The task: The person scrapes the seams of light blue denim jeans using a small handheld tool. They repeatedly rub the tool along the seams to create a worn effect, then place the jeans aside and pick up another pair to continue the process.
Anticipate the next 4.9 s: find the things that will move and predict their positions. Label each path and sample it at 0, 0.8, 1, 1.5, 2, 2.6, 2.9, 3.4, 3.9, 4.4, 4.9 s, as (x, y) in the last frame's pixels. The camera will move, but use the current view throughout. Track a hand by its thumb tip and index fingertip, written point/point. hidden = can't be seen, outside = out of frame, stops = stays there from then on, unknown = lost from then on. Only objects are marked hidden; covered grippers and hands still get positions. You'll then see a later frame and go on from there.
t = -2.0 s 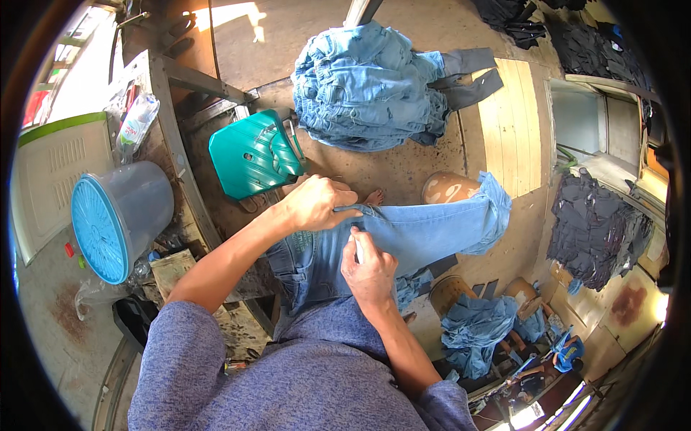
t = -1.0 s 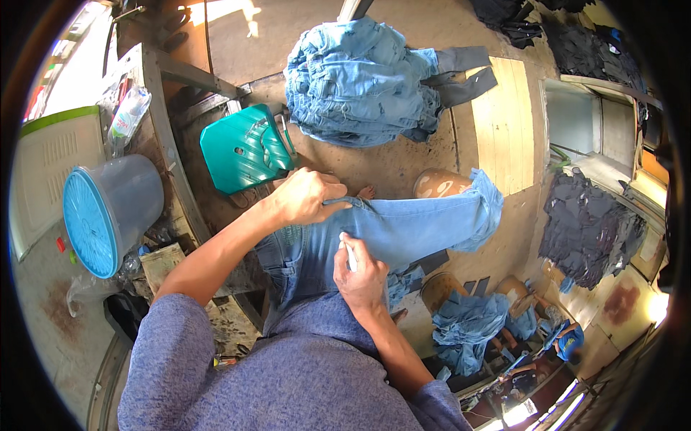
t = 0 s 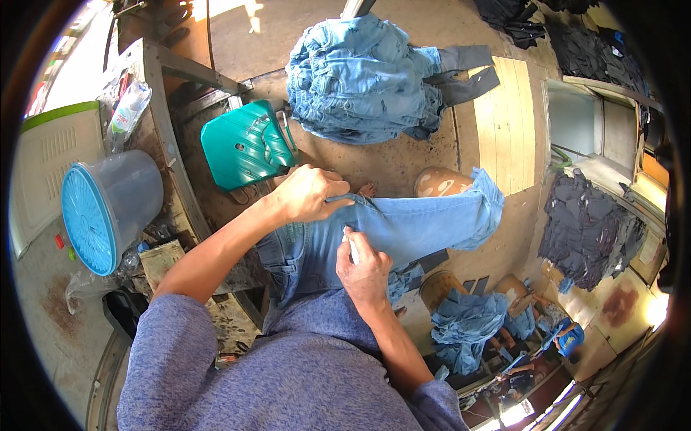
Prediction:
light blue denim jeans: (374, 222) (375, 222) (377, 223) (376, 223) (393, 233) (390, 233) (384, 226) stops
small white scraping tool: (353, 245) (356, 246) (357, 248) (356, 246) (435, 265) (423, 265) (401, 243) (397, 249) (400, 236) (402, 242) (406, 247)
left hand: (341, 204)/(337, 193) (343, 204)/(340, 192) (342, 203)/(340, 192) (343, 203)/(341, 191) (391, 228)/(390, 213) (392, 220)/(387, 198) (399, 209)/(380, 191) (402, 207)/(377, 190) (402, 206)/(381, 191) stops
right hand: (346, 240)/(347, 239) (350, 241)/(351, 240) (351, 241)/(351, 239) (350, 241)/(351, 236) (434, 264)/(432, 257) (418, 260)/(420, 253) (400, 236)/(404, 229) (395, 245)/(397, 241) (398, 229)/(400, 224) (400, 239)/(403, 235) (401, 240)/(403, 237)

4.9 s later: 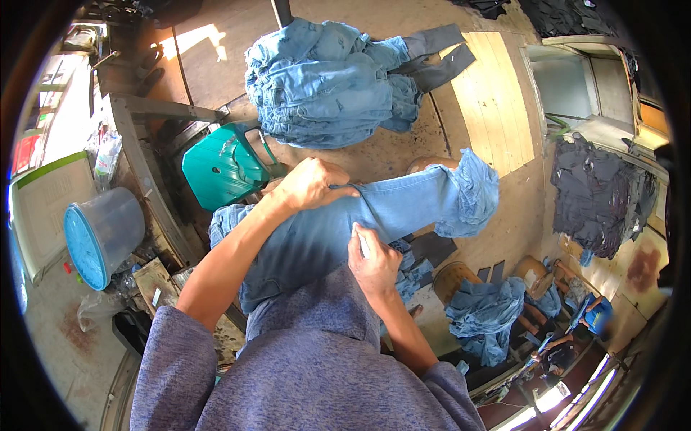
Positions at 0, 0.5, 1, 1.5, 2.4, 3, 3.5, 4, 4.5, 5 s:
light blue denim jeans: (341, 222) (341, 223) (337, 223) (336, 223) (335, 224) (335, 222) (328, 223) (329, 223) (322, 224) (321, 228)
small white scraping tool: (362, 240) (360, 237) (353, 230) (355, 237) (351, 237) (355, 244) (430, 244) (389, 268) (375, 278) (353, 283)
left hand: (353, 198)/(331, 189) (355, 197)/(330, 189) (354, 197)/(333, 188) (357, 198)/(333, 188) (358, 197)/(332, 187) (357, 195)/(334, 184) (253, 265)/(232, 255) (278, 264)/(289, 256) (272, 263)/(283, 256) (268, 267)/(278, 261)
right hand: (356, 234)/(357, 230) (355, 230)/(357, 228) (349, 223)/(351, 219) (350, 232)/(351, 229) (348, 232)/(348, 231) (350, 236)/(352, 233) (429, 244)/(419, 241) (385, 271)/(381, 266) (371, 281)/(370, 276) (348, 285)/(348, 275)

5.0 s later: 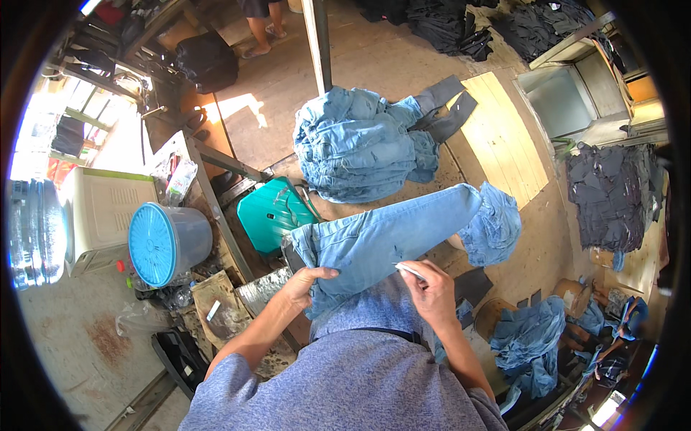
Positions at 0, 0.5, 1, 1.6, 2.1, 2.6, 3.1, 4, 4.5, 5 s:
light blue denim jeans: (376, 239) (379, 235) (378, 235) (378, 233) (372, 232) (369, 232) (374, 231) (393, 230) stops
small white scraping tool: (408, 269) (370, 267) (375, 256) (366, 258) (361, 252) (357, 255) (353, 258) (415, 230) (405, 252) (405, 248)
left hand: (332, 275)/(339, 272) (335, 279)/(340, 269) (336, 277)/(342, 272) (334, 277)/(342, 275) (336, 276)/(343, 271) (337, 277)/(345, 270) (336, 278)/(344, 269) (391, 269)/(379, 254) (388, 264)/(373, 258) (385, 263)/(373, 255)
right hand: (404, 270)/(403, 265) (363, 269)/(370, 269) (371, 261)/(376, 258) (364, 265)/(365, 256) (361, 257)/(362, 249) (356, 260)/(357, 250) (353, 260)/(355, 251) (403, 248)/(414, 230) (393, 263)/(393, 263) (396, 261)/(397, 262)

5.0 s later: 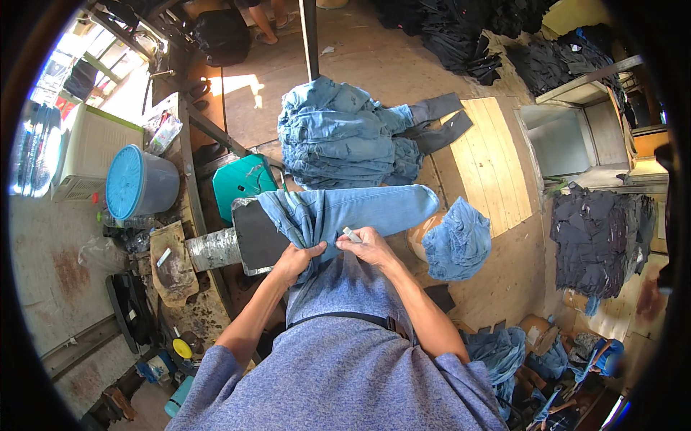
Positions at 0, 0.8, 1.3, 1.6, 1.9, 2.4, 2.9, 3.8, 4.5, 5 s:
light blue denim jeans: (341, 213) (338, 212) (342, 213) (345, 213) (345, 213) (347, 212) (346, 211) (347, 214) (365, 217) (402, 197)
small white scraping tool: (351, 235) (351, 230) (367, 236) (363, 238) (365, 241) (364, 241) (365, 242) (355, 240) (469, 202) (419, 232)
left hand: (326, 243)/(319, 236) (327, 245)/(320, 239) (326, 240)/(323, 237) (337, 248)/(335, 241) (337, 248)/(333, 242) (341, 246)/(337, 240) (342, 246)/(335, 241) (323, 259)/(329, 245) (315, 273)/(315, 247) (394, 188)/(390, 182)
right hand: (338, 245)/(341, 248) (335, 243)/(339, 246) (351, 236)/(361, 247) (353, 236)/(355, 243) (353, 239)/(356, 247) (353, 240)/(357, 245) (355, 241)/(358, 247) (347, 245)/(354, 241) (461, 194)/(460, 202) (395, 233)/(418, 231)

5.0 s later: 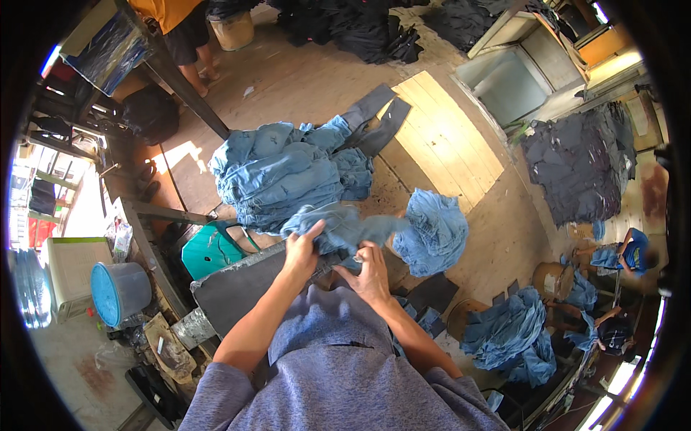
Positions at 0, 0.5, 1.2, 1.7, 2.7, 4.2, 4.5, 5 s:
light blue denim jeans: (333, 228) (338, 227) (322, 244) (294, 270) (274, 281) (278, 273) stops
small white scraping tool: (360, 258) (370, 268) (334, 294) (295, 329) (276, 288) (276, 294) (274, 290) (279, 293)
left hand: (321, 223)/(319, 216) (322, 215)/(338, 217) (288, 235)/(298, 237) (272, 329)/(273, 310) (286, 252)/(262, 254) (275, 225)/(268, 239) stops
right hand: (337, 267)/(359, 257) (343, 268)/(364, 265) (332, 292)/(336, 290) (286, 336)/(292, 323) (271, 286)/(271, 278) (271, 292)/(270, 288) (273, 290)/(272, 286) (278, 292)/(276, 288)

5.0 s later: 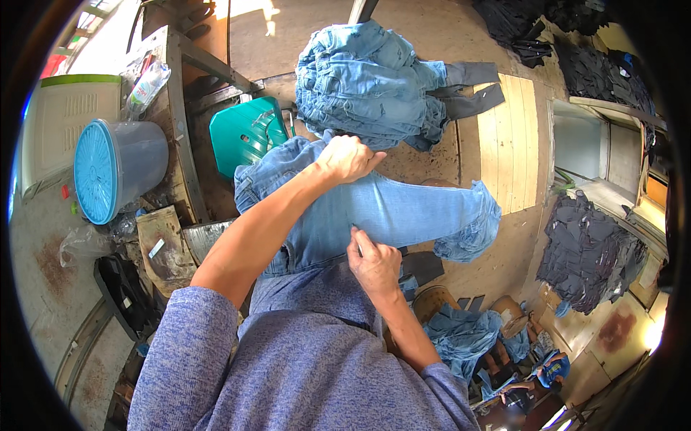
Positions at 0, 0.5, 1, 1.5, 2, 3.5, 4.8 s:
small white scraping tool: (357, 241) (362, 244) (369, 229) (408, 228) (409, 238) (378, 222) (382, 240)
left hand: (382, 158)/(359, 166) (382, 157)/(358, 164) (371, 160)/(350, 158) (282, 257)/(269, 246) (269, 254)/(257, 238) (336, 245)/(339, 234) (350, 249)/(347, 239)
right hand: (356, 239)/(357, 233) (358, 236)/(358, 232) (368, 233)/(371, 225) (405, 231)/(409, 225) (407, 240)/(406, 237) (369, 220)/(373, 228) (370, 234)/(373, 241)

